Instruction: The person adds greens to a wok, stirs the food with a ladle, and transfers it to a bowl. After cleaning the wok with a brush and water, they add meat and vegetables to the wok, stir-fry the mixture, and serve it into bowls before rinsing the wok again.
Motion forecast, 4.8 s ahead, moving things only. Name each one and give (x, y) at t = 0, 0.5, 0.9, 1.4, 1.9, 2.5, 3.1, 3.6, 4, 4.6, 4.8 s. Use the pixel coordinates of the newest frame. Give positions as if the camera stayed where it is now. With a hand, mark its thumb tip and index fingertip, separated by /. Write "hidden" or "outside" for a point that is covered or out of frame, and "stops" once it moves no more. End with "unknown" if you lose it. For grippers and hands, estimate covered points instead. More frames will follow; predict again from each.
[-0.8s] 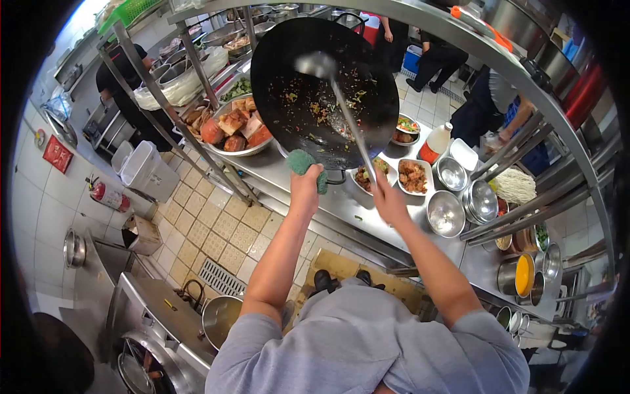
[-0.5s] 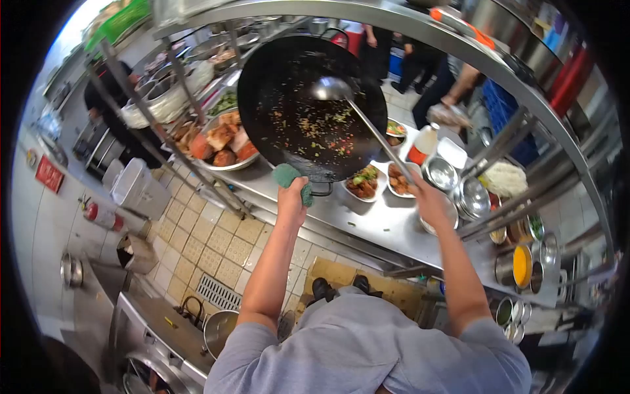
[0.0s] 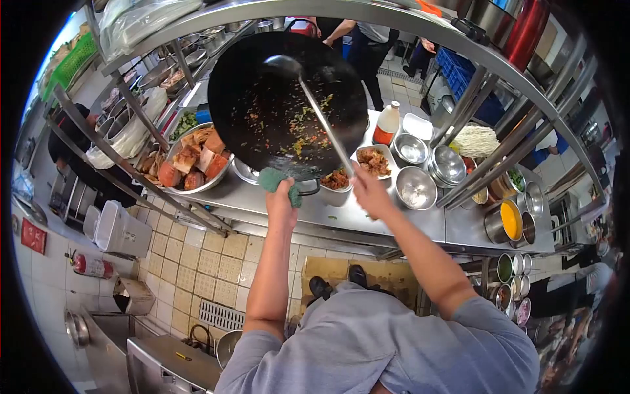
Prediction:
large black wok: (287, 105) (302, 106) (317, 99) (334, 99) (323, 117) (320, 106) (317, 111) (289, 383) outside outside outside
long-handled steel ladle: (320, 116) (332, 126) (379, 131) (386, 153) (407, 153) (388, 144) (435, 162) (378, 211) outside hidden hidden
green cloth: (278, 182) (281, 183) (306, 180) (325, 175) (293, 192) (305, 179) (302, 165) outside outside outside outside
left hand: (287, 177)/(284, 177) (292, 181)/(289, 180) (318, 175)/(315, 173) (338, 169)/(332, 168) (306, 190)/(304, 190) (319, 173)/(315, 171) (311, 159)/(308, 161) outside outside outside outside
right hand: (358, 186)/(357, 168) (391, 188)/(387, 171) (418, 193)/(417, 176) (422, 212)/(422, 194) (461, 190)/(455, 175) (433, 195)/(429, 179) (472, 221)/(472, 203) (439, 240)/(424, 224) (380, 378)/(353, 383) outside unknown

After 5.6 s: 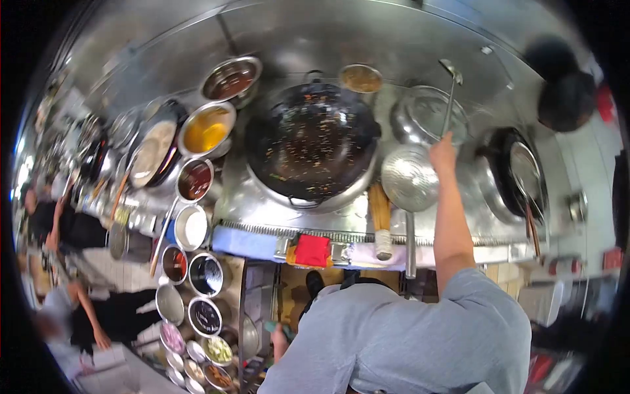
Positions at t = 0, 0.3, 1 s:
long-handled steel ladle: (450, 103) (457, 135) (395, 177)
green cloth: (277, 329) (277, 228) (284, 199)
left hand: (279, 321)/(282, 321) (269, 216)/(284, 224) (288, 192)/(293, 198)
right hand: (440, 141)/(449, 129) (467, 139)/(469, 141) (436, 209)/(425, 204)

